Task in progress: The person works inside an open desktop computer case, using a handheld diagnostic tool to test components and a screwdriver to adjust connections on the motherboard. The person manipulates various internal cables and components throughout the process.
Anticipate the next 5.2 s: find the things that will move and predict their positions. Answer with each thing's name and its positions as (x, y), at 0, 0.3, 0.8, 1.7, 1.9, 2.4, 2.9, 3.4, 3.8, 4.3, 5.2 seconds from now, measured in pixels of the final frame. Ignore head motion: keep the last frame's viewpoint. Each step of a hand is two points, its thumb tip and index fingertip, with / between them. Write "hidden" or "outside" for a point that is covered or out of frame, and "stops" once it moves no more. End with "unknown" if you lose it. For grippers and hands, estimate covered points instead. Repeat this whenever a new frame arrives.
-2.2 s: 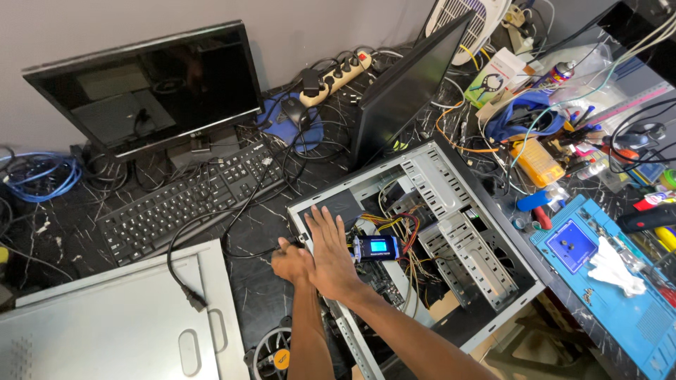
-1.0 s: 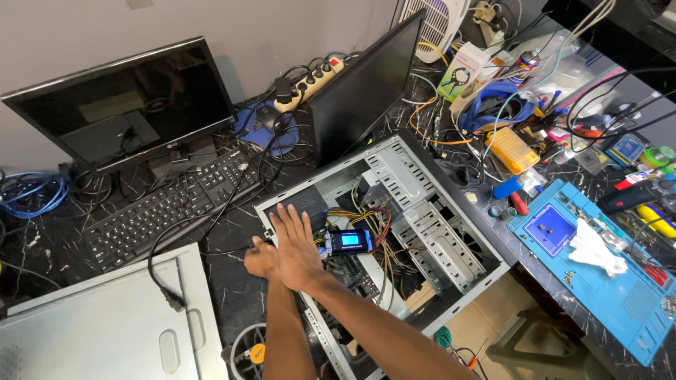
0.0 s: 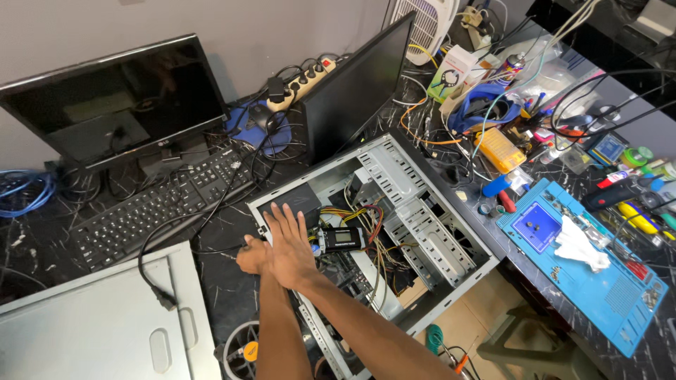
black power supply tester with LCD: (341, 239) (341, 239) (341, 239) (338, 239) (341, 239) (339, 248) (322, 231) (323, 226) (310, 225) (369, 250) (375, 263)
black mains power cord: (219, 249) (202, 262) (213, 259) (238, 256) stops
yellow and black CPU power cable: (334, 211) (334, 211) (334, 211) (334, 211) (334, 211) (318, 248) (296, 225) (294, 212) (286, 205) (353, 205) (374, 214)
multicolored 24-pin power cable: (375, 225) (375, 225) (375, 225) (367, 219) (373, 217) (393, 224) (403, 215) (425, 205) (423, 213) (465, 217) (465, 217)
left hand: (249, 236)/(256, 247) (229, 246)/(234, 254) (257, 247)/(262, 268) (352, 243)/(355, 253) (354, 229)/(351, 252) (317, 231)/(335, 232) (298, 210)/(319, 213) (300, 201)/(319, 209) (292, 198)/(310, 205) (379, 225)/(378, 233) (397, 252)/(390, 262)
right hand: (265, 241)/(264, 213) (264, 242)/(262, 213) (258, 243)/(263, 213) (361, 251)/(352, 231) (364, 254)/(350, 223) (368, 246)/(364, 244) (354, 234)/(352, 240) (354, 231)/(357, 236) (353, 231)/(348, 240) (357, 196)/(343, 215) (378, 237)/(384, 224)

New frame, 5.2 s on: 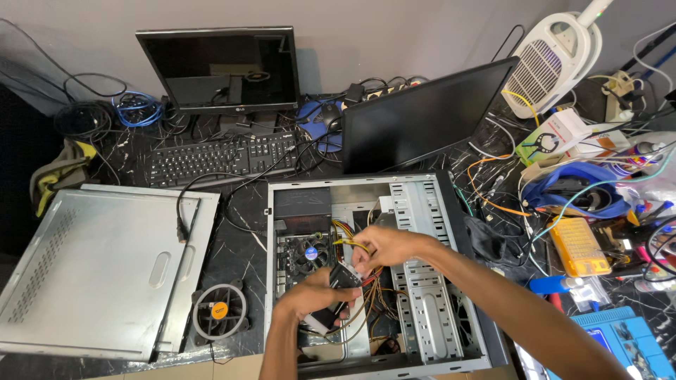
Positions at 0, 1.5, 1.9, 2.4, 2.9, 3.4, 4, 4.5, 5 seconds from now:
black power supply tester with LCD: (336, 292) (312, 272) (318, 275) (322, 280) (329, 283) (330, 281) (315, 234) (439, 243) (483, 236)
yellow and black CPU power cable: (352, 244) (353, 264) (363, 270) (369, 278) (373, 282) (373, 282) (373, 251) (402, 248) (445, 251)
left hand: (364, 293)/(350, 299) (324, 299)/(314, 295) (321, 306)/(316, 298) (325, 308)/(306, 300) (329, 313)/(319, 298) (327, 312)/(325, 270) (341, 246)/(338, 248) (433, 222)/(429, 215) (488, 226)/(462, 217)
right hand: (360, 270)/(369, 260) (336, 272)/(338, 281) (348, 281)/(353, 293) (348, 288)/(369, 300) (353, 298)/(381, 302) (357, 295)/(380, 303) (363, 252)/(367, 262) (459, 238)/(449, 222) (483, 269)/(481, 233)

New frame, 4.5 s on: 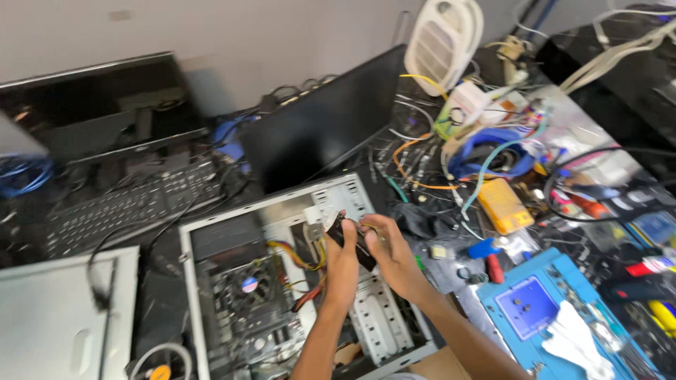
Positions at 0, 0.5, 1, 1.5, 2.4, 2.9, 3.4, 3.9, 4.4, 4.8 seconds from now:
black power supply tester with LCD: (353, 242) (400, 220) (401, 217) (401, 208) (402, 221) stops
yellow and black CPU power cable: (319, 256) (361, 248) (361, 248) (331, 257) (266, 276) (241, 293) (247, 308) (261, 305) stops
left hand: (346, 221)/(345, 213) (404, 208)/(383, 205) (394, 197)/(380, 202) (302, 258)/(317, 224) (270, 266)/(294, 277) (269, 281)/(282, 299) (167, 298)/(185, 284) (210, 308)/(194, 290) stops
right hand: (369, 232)/(361, 217) (406, 252)/(398, 217) (394, 238)/(388, 204) (397, 219)/(405, 197) (259, 267)/(248, 263) (253, 281)/(246, 279) (237, 274)/(236, 264) (229, 287)/(224, 281) (228, 285)/(229, 279) (228, 284)/(230, 282)

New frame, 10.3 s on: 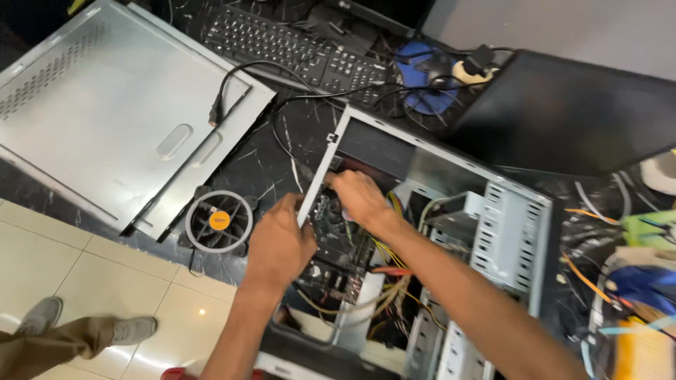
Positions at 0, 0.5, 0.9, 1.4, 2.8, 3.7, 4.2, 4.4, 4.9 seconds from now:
yellow and black CPU power cable: (370, 236) (380, 240) (383, 241) (388, 248) (394, 206) (359, 188) stops
multicolored 24-pin power cable: (391, 271) (391, 271) (391, 271) (391, 271) (391, 271) (408, 245) (403, 232) (400, 227) (399, 224)
right hand: (342, 194)/(334, 188) (356, 195)/(335, 191) (353, 195)/(349, 195) (345, 184)/(341, 192) (331, 203)/(326, 195) (400, 251)/(398, 247) (396, 248)/(398, 239) (406, 234)/(404, 230) (394, 229)/(403, 246)

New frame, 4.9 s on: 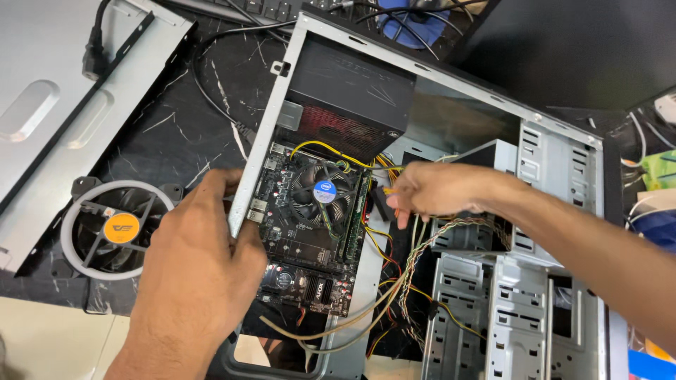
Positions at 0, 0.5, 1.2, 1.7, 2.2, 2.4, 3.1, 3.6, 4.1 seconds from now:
right hand: (386, 203)/(401, 225) (372, 192)/(389, 209) (371, 188)/(381, 212) (368, 191)/(382, 210) (372, 193)/(389, 208) (374, 195)/(388, 217) (366, 194)/(377, 211) (366, 203)/(386, 222) (370, 190)/(376, 215)

